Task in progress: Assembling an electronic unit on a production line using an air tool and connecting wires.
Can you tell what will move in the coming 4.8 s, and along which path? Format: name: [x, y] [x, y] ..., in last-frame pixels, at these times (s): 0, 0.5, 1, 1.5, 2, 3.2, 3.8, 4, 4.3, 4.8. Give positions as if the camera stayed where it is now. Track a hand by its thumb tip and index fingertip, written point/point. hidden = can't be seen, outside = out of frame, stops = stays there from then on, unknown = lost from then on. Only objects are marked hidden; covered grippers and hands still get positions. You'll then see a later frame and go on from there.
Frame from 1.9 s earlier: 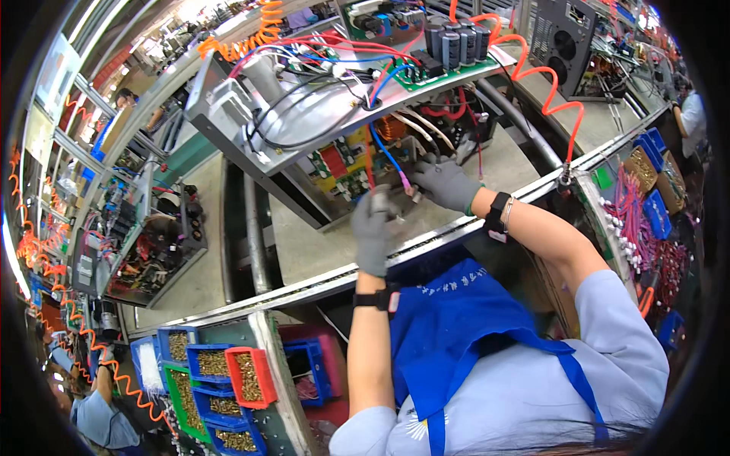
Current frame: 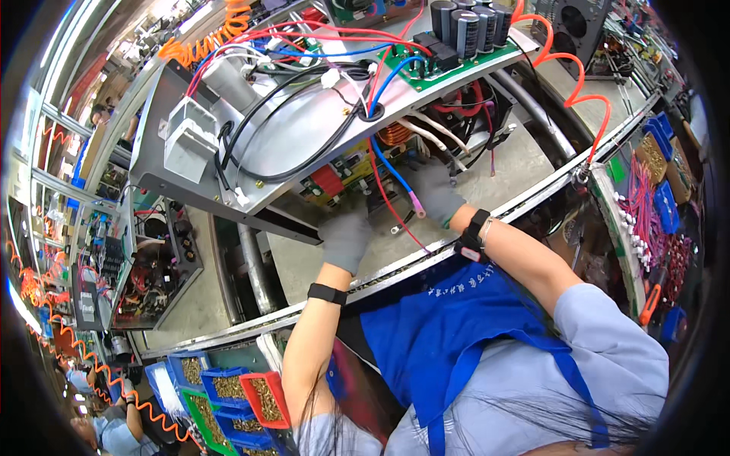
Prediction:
black cable with metal ring terminal: [409, 215] [393, 202] [401, 217] [397, 208] [385, 195] hidden hidden hidden hidden hidden
left hand: [361, 210]/[361, 197] [378, 211]/[372, 203] [390, 235]/[374, 213] [402, 217]/[386, 213] [377, 209]/[365, 203] [383, 278]/[345, 276] [394, 265]/[356, 261] [399, 263]/[359, 259] stops
right hand: [402, 182]/[395, 170] [410, 213]/[404, 198] [418, 205]/[402, 194] [417, 195]/[409, 186] [417, 195]/[408, 183] [415, 242]/[408, 227] [396, 250]/[392, 247] [402, 244]/[398, 240] [414, 242]/[409, 238] [400, 251]/[393, 246]

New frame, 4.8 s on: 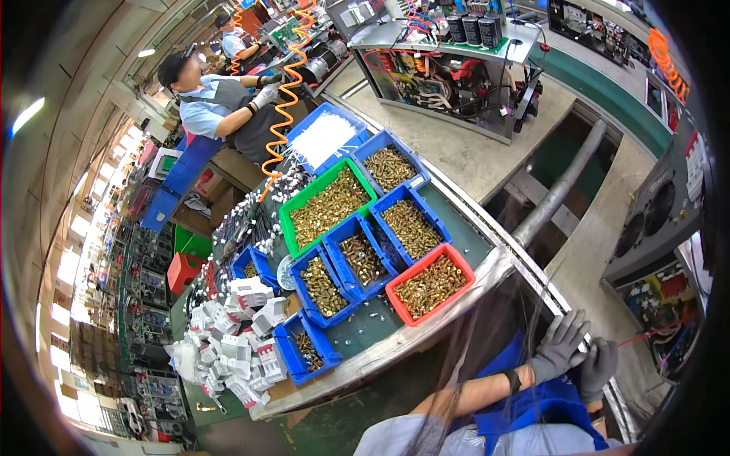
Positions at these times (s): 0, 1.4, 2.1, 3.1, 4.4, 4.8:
left hand: [585, 353]/[588, 320] [567, 353]/[571, 321] [576, 349]/[579, 315] [471, 165]/[460, 152] [571, 353]/[582, 335] [574, 363]/[585, 348]
right hand: [595, 350]/[598, 343] [578, 356]/[584, 349] [584, 351]/[589, 344] [587, 347]/[589, 343] [589, 347]/[592, 338] [594, 351]/[596, 344]

